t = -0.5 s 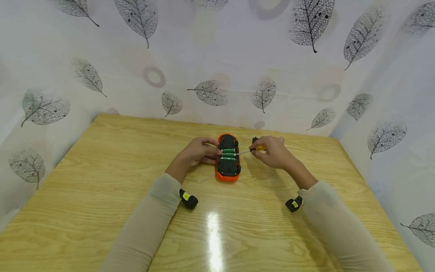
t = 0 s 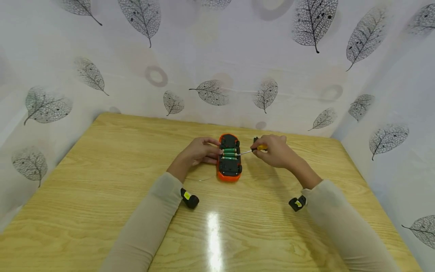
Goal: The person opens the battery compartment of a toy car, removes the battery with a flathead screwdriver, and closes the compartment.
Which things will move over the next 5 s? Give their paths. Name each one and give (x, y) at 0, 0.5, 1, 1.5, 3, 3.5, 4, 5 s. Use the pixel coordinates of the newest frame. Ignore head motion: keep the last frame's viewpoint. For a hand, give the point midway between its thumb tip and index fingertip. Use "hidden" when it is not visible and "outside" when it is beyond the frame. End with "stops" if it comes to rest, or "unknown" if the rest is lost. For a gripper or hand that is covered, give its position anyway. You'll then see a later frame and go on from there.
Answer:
yellow-handled screwdriver: (255, 150) (255, 151) (251, 152) (245, 153) (253, 153) (254, 153) (255, 153) (257, 148)
green AA battery: (230, 154) (230, 154) (230, 154) (230, 154) (229, 155) (229, 154) (238, 157) (240, 157)

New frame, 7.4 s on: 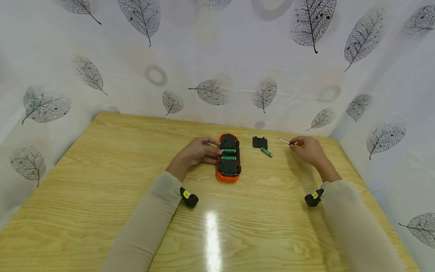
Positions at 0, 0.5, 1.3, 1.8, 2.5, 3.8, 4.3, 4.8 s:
yellow-handled screwdriver: (293, 144) (294, 144) (296, 154) (296, 154) (294, 148) stops
right hand: (290, 144) (293, 146) (294, 150) (295, 150) (290, 146) (265, 154) stops

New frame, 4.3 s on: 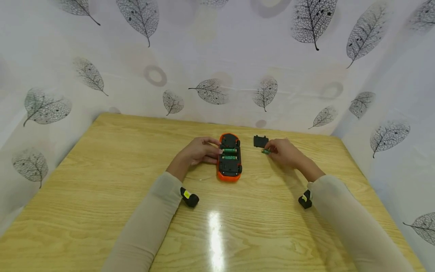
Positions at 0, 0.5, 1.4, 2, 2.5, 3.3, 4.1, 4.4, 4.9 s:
right hand: (267, 152) (265, 153) (263, 152) (256, 148) (247, 147) (234, 150) stops

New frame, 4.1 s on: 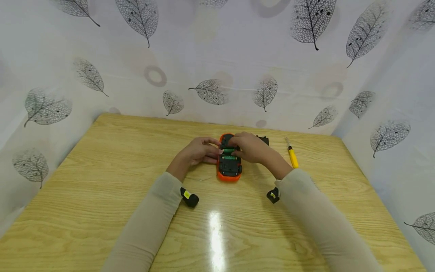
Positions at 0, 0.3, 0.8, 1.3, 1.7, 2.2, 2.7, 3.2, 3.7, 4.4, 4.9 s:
green AA battery: (230, 150) (230, 150) (231, 149) (243, 149) (256, 151) (264, 154) (265, 157) (264, 156) (264, 156) hidden hidden
right hand: (229, 152) (229, 151) (230, 149) (245, 150) (257, 152) (263, 155) (264, 157) (264, 157) (264, 156) (254, 152) (242, 153)

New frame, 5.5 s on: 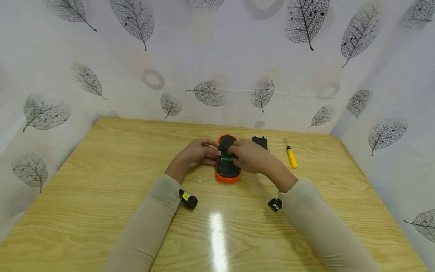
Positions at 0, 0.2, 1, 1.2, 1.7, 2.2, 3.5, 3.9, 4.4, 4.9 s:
green AA battery: (227, 159) (227, 158) (226, 159) (226, 159) (226, 157) (232, 156) (263, 159) (267, 161) (266, 163) (264, 164)
right hand: (229, 159) (228, 158) (226, 160) (225, 160) (225, 157) (233, 156) (262, 159) (266, 161) (266, 164) (264, 166)

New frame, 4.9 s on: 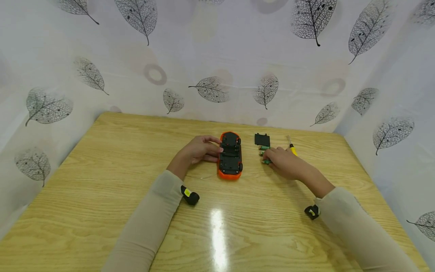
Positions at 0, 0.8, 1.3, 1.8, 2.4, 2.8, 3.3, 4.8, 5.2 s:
right hand: (266, 164) (266, 163) (266, 162) (264, 153) (265, 136) (265, 134) (262, 135) (271, 132) (271, 132)

